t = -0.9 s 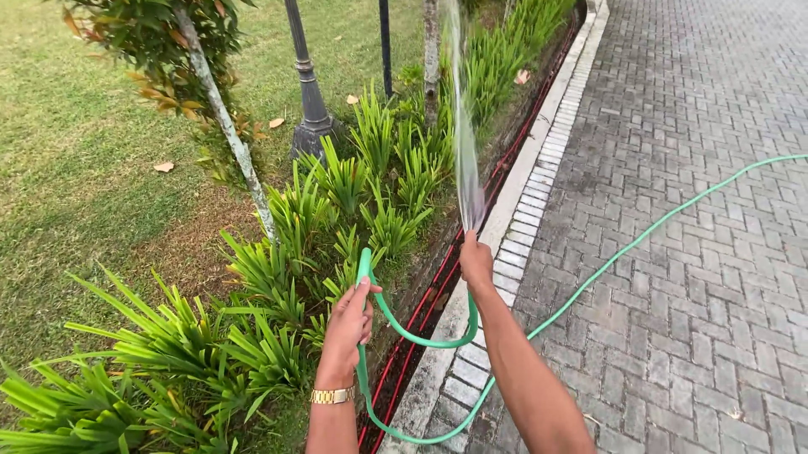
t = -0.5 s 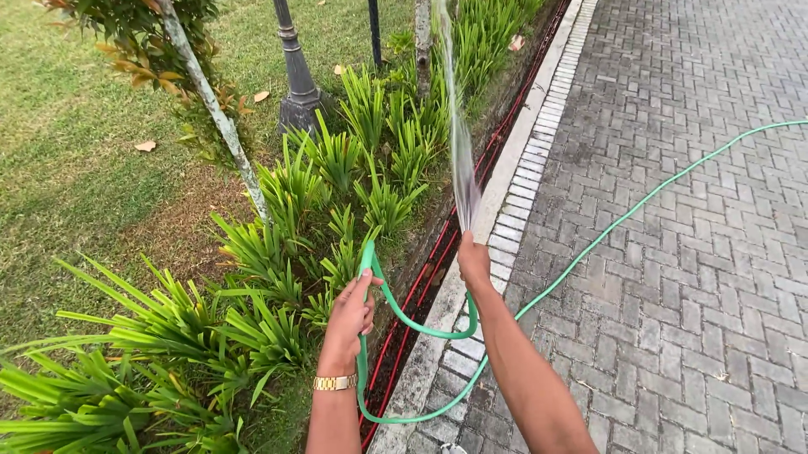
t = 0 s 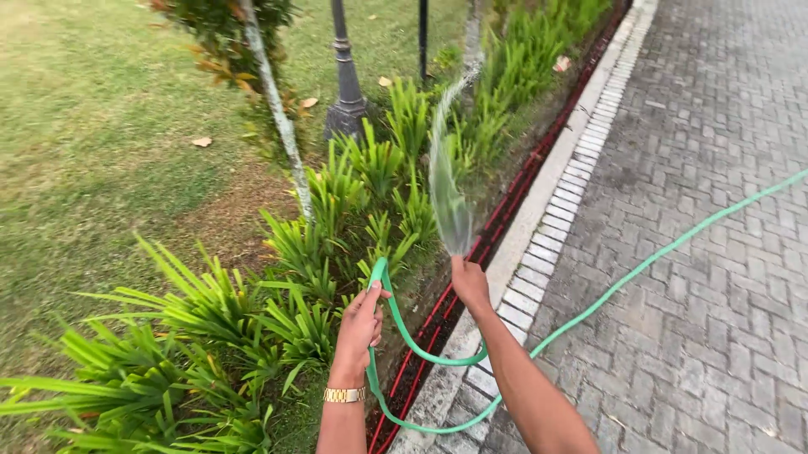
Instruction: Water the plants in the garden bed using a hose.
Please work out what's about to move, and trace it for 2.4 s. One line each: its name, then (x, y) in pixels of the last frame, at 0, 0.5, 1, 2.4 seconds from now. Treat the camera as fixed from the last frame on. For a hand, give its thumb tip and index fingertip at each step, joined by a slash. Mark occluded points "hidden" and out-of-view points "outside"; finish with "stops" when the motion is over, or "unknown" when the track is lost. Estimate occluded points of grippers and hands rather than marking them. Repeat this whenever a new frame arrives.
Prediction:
green garden hose: (442, 361) (370, 285) (358, 338) (354, 426)
left hand: (375, 284)/(389, 298) (294, 285)/(315, 294) (253, 315)/(276, 321) (256, 428)/(278, 432)
right hand: (457, 254)/(456, 274) (387, 170)/(391, 193) (348, 201)/(358, 221) (346, 346)/(359, 365)

